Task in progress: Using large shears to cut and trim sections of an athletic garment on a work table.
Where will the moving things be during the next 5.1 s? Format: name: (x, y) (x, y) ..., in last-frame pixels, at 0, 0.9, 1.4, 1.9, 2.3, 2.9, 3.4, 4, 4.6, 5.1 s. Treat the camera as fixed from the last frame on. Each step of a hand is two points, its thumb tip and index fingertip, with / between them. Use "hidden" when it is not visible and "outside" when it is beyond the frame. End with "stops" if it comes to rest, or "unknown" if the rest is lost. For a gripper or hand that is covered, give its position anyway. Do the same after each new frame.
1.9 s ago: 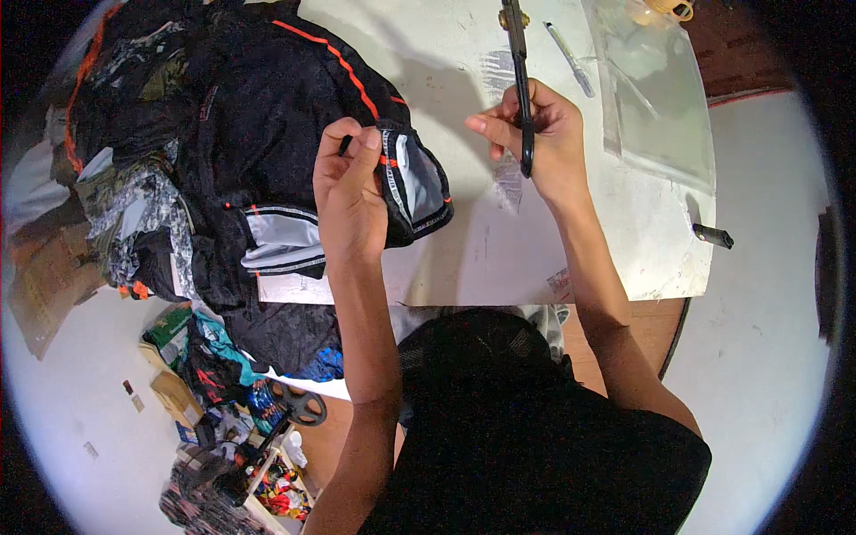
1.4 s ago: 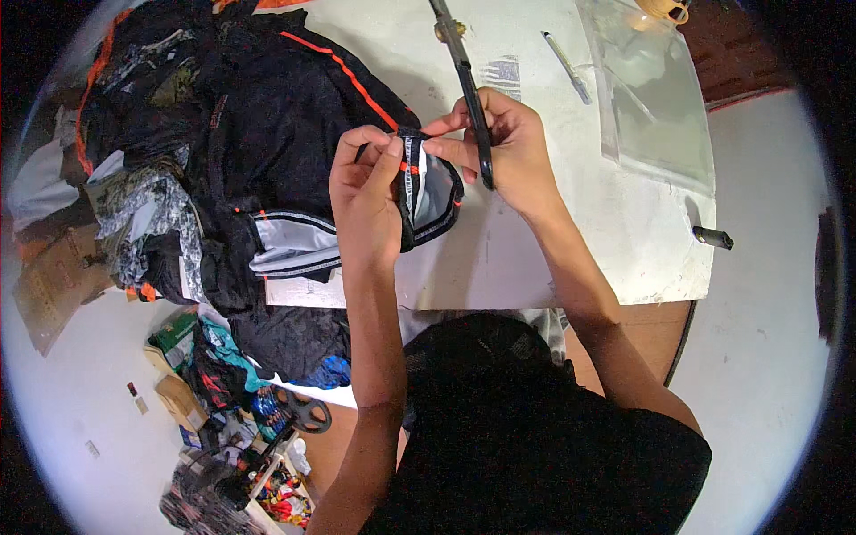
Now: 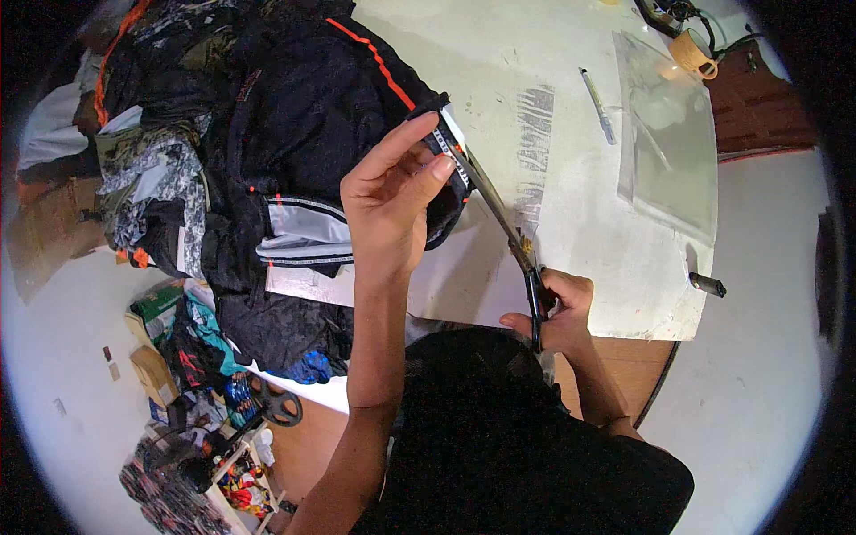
large black tailor's shears: (520, 245) (519, 245) (520, 246) (519, 249) (520, 250) (521, 243) (525, 245) (525, 242) (529, 242) (593, 233)
left hand: (453, 166)/(428, 116) (455, 169)/(428, 116) (456, 171)/(429, 117) (423, 164)/(401, 112) (453, 164)/(418, 107) (460, 165)/(424, 110) (462, 170)/(426, 113) (463, 176)/(433, 123) (470, 181)/(446, 127) (444, 183)/(427, 110)
right hand: (498, 319)/(539, 306) (488, 312)/(536, 307) (489, 305)/(532, 305) (490, 308)/(533, 308) (488, 306)/(535, 306) (489, 296)/(536, 305) (496, 294)/(536, 305) (496, 289)/(537, 303) (496, 288)/(538, 303) (563, 251)/(597, 275)

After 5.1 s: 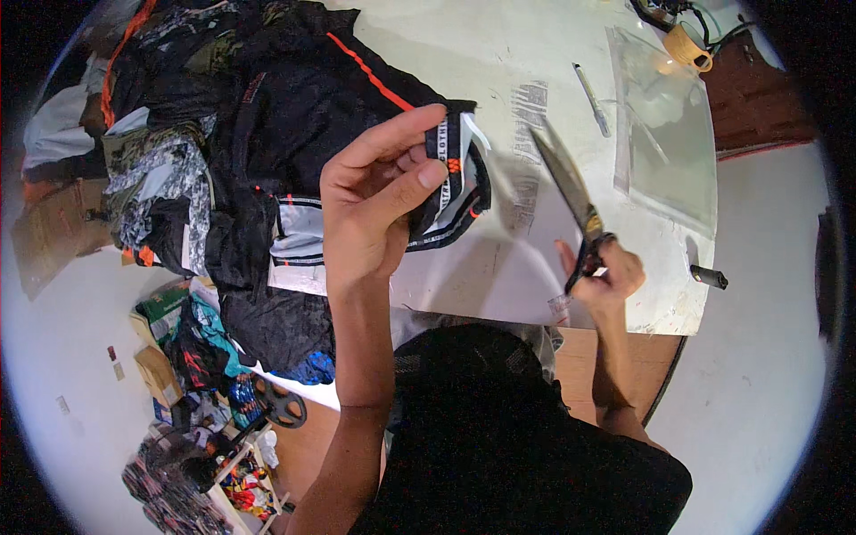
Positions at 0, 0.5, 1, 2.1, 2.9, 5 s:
large black tailor's shears: (591, 225) (626, 187) (640, 179) (635, 191) (657, 194) (665, 133)
black athletic shorts with orange stripe: (324, 120) (304, 133) (290, 138) (286, 147) (298, 148) hidden
left hand: (445, 172)/(427, 105) (441, 179)/(434, 106) (436, 181)/(434, 110) (438, 205)/(439, 120) (454, 205)/(456, 125) unknown
right hand: (563, 243)/(596, 265) (635, 212)/(650, 212) (647, 205)/(666, 202) (642, 225)/(655, 219) (659, 229)/(679, 220) (544, 190)/(583, 204)

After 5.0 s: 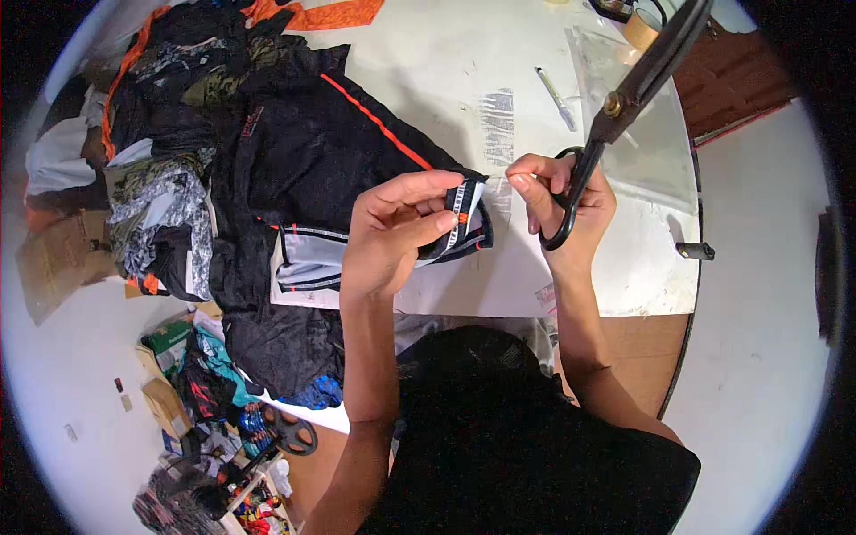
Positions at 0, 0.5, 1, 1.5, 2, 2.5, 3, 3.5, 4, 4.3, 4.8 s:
large black tailor's shears: (617, 107) (579, 145) (583, 72) (596, 64) (578, 67) (541, 182) (561, 176) (558, 95) (567, 66) (600, 72) (579, 57)
black athletic shorts with orange stripe: hidden (308, 154) (311, 158) (287, 176) (278, 186) (246, 211) (250, 208) (253, 200) (269, 182) stops
right hand: (512, 176)/(551, 185) (539, 223)/(574, 219) (499, 164)/(537, 169) (499, 169)/(546, 171) (482, 183)/(527, 185) (512, 241)/(565, 230) (541, 219)/(588, 227) (508, 214)/(537, 201) (442, 177)/(489, 179) (472, 168)/(516, 173) (457, 163)/(504, 172)

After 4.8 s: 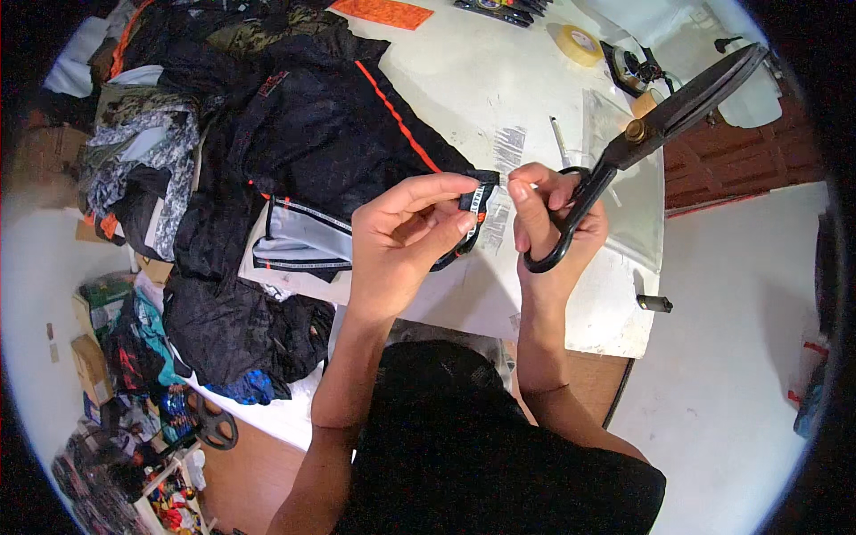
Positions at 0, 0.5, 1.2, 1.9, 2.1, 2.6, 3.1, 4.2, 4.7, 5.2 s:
large black tailor's shears: (637, 134) (637, 144) (649, 144) (562, 120) (566, 118) (584, 113) (560, 183) (568, 201) (560, 124) (554, 129)
black athletic shorts with orange stripe: (328, 139) (326, 140) (328, 142) (331, 145) (326, 147) (323, 149) (298, 152) (284, 169) (307, 153) (327, 139)
left hand: (468, 219)/(467, 181) (471, 217)/(470, 178) (461, 209)/(458, 168) (464, 211)/(457, 174) (454, 201)/(454, 177) (440, 188)/(437, 166) (412, 170)/(395, 135) (418, 172)/(393, 131) (433, 190)/(409, 150) (418, 198)/(403, 169)
right hand: (515, 183)/(548, 202) (499, 192)/(536, 208) (530, 187)/(563, 208) (468, 194)/(505, 204) (471, 191)/(505, 200) (489, 187)/(527, 196) (512, 244)/(552, 230) (546, 223)/(582, 231) (509, 212)/(527, 214) (462, 216)/(503, 215)

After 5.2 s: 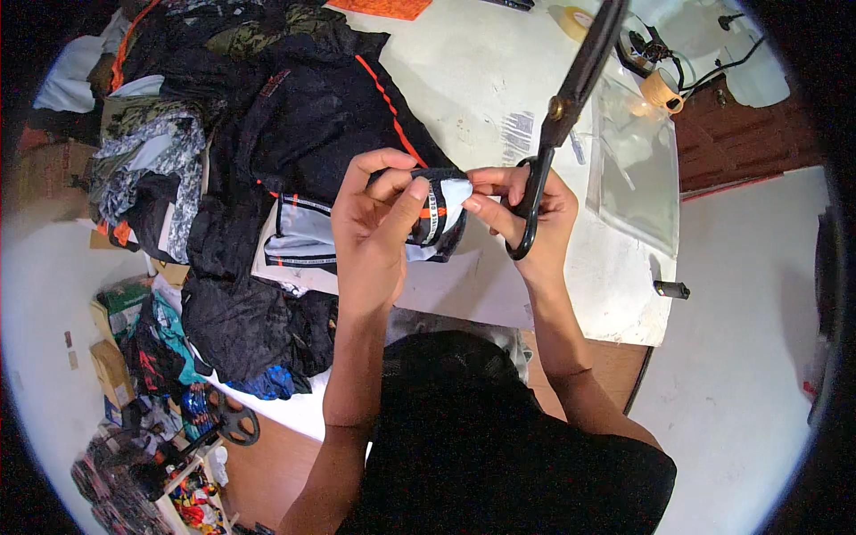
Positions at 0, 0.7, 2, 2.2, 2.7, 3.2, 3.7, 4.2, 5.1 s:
large black tailor's shears: (560, 111) (609, 112) (530, 88) (498, 89) (516, 129) (557, 130) (518, 55) (561, 233) (534, 260)
black athletic shorts with orange stripe: (328, 134) (338, 131) (336, 149) (332, 149) (333, 142) (335, 138) (341, 140) (325, 130) (320, 132)
left hand: (423, 187)/(406, 159) (409, 182)/(395, 150) (424, 201)/(418, 181) (451, 225)/(448, 215) (404, 185)/(405, 187) (414, 182)/(394, 169) (429, 194)/(415, 153) (424, 153)/(407, 114) (429, 148)/(403, 106)
right hand: (470, 204)/(513, 202) (522, 177)/(557, 194) (501, 172)/(525, 176) (487, 177)/(508, 177) (454, 240)/(483, 213) (499, 202)/(520, 211) (488, 121)/(504, 132) (588, 319)/(565, 302) (567, 330)/(559, 315)

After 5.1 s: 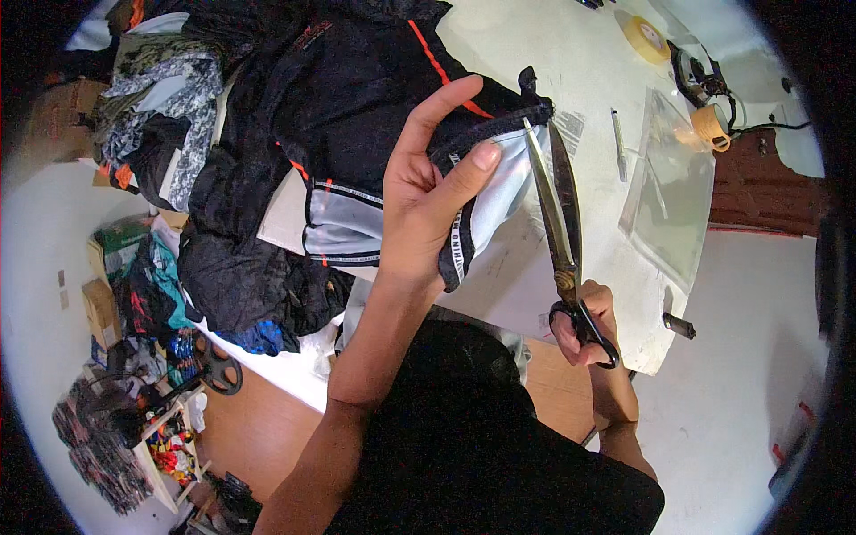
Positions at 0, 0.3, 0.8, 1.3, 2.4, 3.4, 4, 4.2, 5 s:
large black tailor's shears: (566, 281) (573, 283) (587, 78) (584, 85) (605, 75) (632, 86) (618, 85) (636, 94) (574, 220)
black athletic shorts with orange stripe: (364, 102) (363, 102) (375, 105) (365, 107) (362, 113) (362, 116) (361, 119) (362, 118) (340, 118)
left hand: (497, 151)/(469, 89) (485, 153)/(460, 90) (467, 190)/(449, 131) (441, 225)/(441, 183) (501, 220)/(503, 201) (499, 212)/(501, 190) (509, 220)/(512, 194) (500, 206)/(502, 182) (486, 151)/(482, 123)
right hand: (585, 364)/(577, 340) (567, 360)/(576, 339) (529, 163)/(557, 174) (543, 195)/(569, 195) (543, 186)/(577, 182) (552, 190)/(589, 185) (542, 207)/(583, 200) (559, 206)/(595, 206) (536, 285)/(588, 282)

